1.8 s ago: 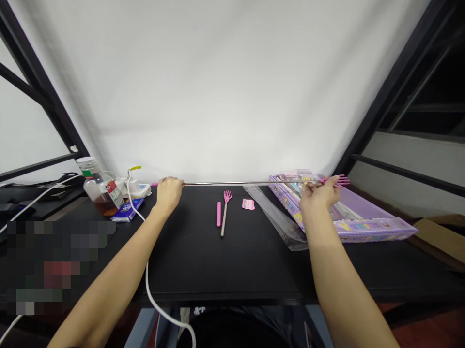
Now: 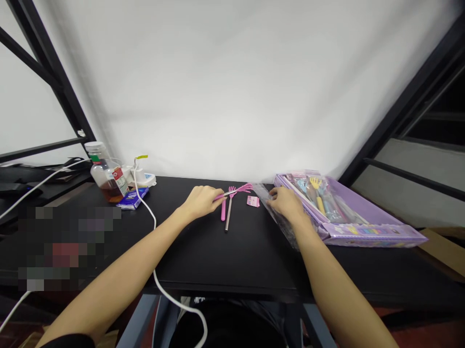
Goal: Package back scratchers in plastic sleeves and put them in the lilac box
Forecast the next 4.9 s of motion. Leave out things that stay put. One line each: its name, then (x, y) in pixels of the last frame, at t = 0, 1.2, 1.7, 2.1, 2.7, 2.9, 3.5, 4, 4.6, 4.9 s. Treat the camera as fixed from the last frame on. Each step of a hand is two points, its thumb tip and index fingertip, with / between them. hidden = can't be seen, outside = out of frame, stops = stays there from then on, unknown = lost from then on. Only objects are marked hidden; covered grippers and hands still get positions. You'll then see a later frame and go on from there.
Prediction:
pink telescopic back scratcher: (228, 193) (236, 179) (239, 169) (242, 175) (252, 179) (248, 181) (243, 184) (228, 187) (216, 189) (216, 181)
clear plastic sleeve: (277, 212) (238, 198) (237, 196) (226, 187) (202, 176) (204, 176) (205, 180) (214, 186) (201, 176) (216, 179)
left hand: (224, 198)/(222, 198) (237, 186)/(239, 188) (228, 181)/(227, 176) (224, 185)/(211, 166) (204, 173)/(192, 164) (207, 174)/(194, 165) (213, 176)/(201, 166) (225, 184)/(211, 168) (222, 183)/(210, 168) (237, 197)/(232, 177)
right hand: (264, 199)/(270, 196) (229, 199)/(228, 198) (246, 180)/(242, 185) (259, 180)/(258, 183) (268, 180)/(271, 184) (263, 184)/(267, 185) (258, 187)/(259, 187) (245, 184)/(248, 192) (238, 210)/(235, 201) (230, 214)/(241, 198)

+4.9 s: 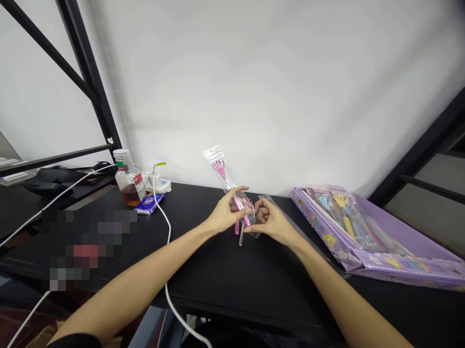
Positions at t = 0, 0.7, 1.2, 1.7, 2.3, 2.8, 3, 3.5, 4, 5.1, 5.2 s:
pink telescopic back scratcher: (232, 191) (228, 195) (232, 195) (234, 223) (232, 251) (231, 252) (234, 256) (232, 255) (234, 268) (236, 274) (236, 275)
clear plastic sleeve: (231, 189) (228, 195) (232, 195) (240, 234) (233, 262) (232, 262) (236, 266) (236, 267) (236, 274) (239, 279) (238, 280)
small pink label card: (270, 216) (270, 216) (270, 216) (270, 216) (265, 216) (264, 211) (270, 215) (263, 205) (251, 210) (243, 207) (242, 208)
small white label card: hidden hidden hidden hidden hidden (262, 210) (259, 221) stops
left hand: (254, 211)/(248, 189) (247, 203)/(240, 187) (251, 202)/(247, 197) (242, 205)/(232, 184) (243, 211)/(236, 206) (238, 213)/(238, 206) (239, 214)/(238, 205) (235, 207)/(236, 196) (240, 199)/(239, 204) (245, 197)/(251, 204) (244, 197)/(251, 204)
right hand: (246, 228)/(258, 212) (250, 220)/(250, 219) (249, 218)/(256, 214) (265, 203)/(267, 211) (263, 219)/(260, 218) (271, 206)/(264, 201) (273, 206)/(268, 201) (265, 201)/(269, 206) (252, 211)/(253, 203) (253, 208)/(247, 205) (253, 209)/(246, 204)

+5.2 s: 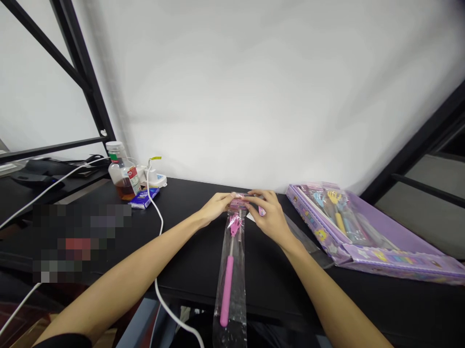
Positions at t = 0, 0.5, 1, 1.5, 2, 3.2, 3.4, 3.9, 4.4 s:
pink telescopic back scratcher: (230, 268) (229, 268) (227, 269) (239, 254) (256, 239) (337, 216) (341, 215) (336, 210) (336, 210)
clear plastic sleeve: (232, 273) (232, 273) (230, 274) (243, 264) (261, 246) (342, 217) (345, 216) (338, 210) (338, 210)
small pink label card: (238, 203) (235, 205) (231, 207) (229, 196) (231, 187) (331, 183) stops
left hand: (240, 192)/(246, 199) (238, 190)/(245, 196) (238, 192)/(242, 194) (234, 199)/(232, 186) (232, 186)/(227, 176) (300, 242)/(302, 232) (301, 229)/(302, 225) (238, 207)/(241, 204) (232, 213)/(235, 213)
right hand: (248, 204)/(242, 199) (245, 207)/(236, 200) (249, 202)/(248, 196) (232, 221)/(242, 229) (238, 213)/(243, 217) (332, 201)/(338, 198) (332, 187)/(340, 187) (274, 204)/(270, 199) (278, 212)/(277, 203)

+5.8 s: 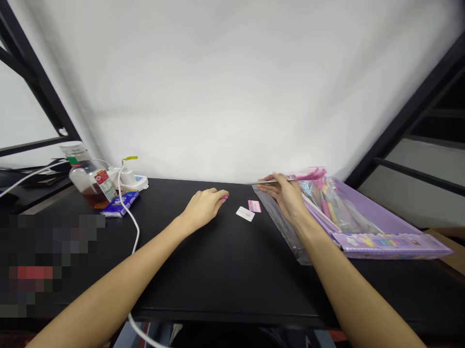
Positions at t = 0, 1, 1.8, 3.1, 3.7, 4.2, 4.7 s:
metal rod with pink claw: (286, 180) (268, 192) (268, 193) (267, 195) (269, 191) (268, 195) (256, 188)
left hand: (224, 198)/(227, 196) (229, 198)/(230, 198) (229, 200)/(229, 199) (235, 204)/(223, 214) (234, 203)/(233, 205) (237, 202)/(233, 210) (225, 195)/(220, 202)
right hand: (272, 173)/(270, 180) (272, 169)/(254, 191) (271, 171)/(254, 191) (260, 179)/(250, 192) (262, 180)/(271, 197) (255, 183)/(265, 205) (267, 184)/(269, 187)

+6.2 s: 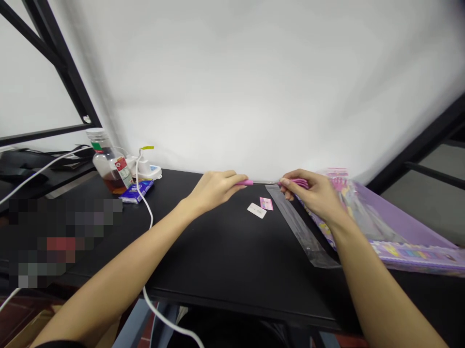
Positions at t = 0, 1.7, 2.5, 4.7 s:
metal rod with pink claw: (275, 183) (261, 173) (262, 176) (279, 178)
pink handle grip: (242, 183) (231, 181) (232, 182) (174, 172)
left hand: (247, 186)/(249, 181) (238, 182)/(235, 180) (238, 184)/(235, 182) (191, 174)/(190, 175)

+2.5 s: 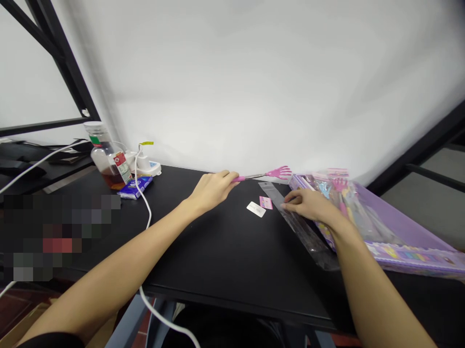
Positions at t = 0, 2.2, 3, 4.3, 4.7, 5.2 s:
metal rod with pink claw: (263, 175) (280, 178) (282, 170) (288, 175) (258, 181) (232, 186)
pink handle grip: (232, 180) (174, 168) (202, 168) (174, 169) (199, 175) (191, 194)
left hand: (238, 182)/(235, 180) (191, 172)/(189, 172) (223, 171)/(222, 169) (193, 170)/(190, 172) (234, 182)/(230, 184) (227, 190)/(222, 196)

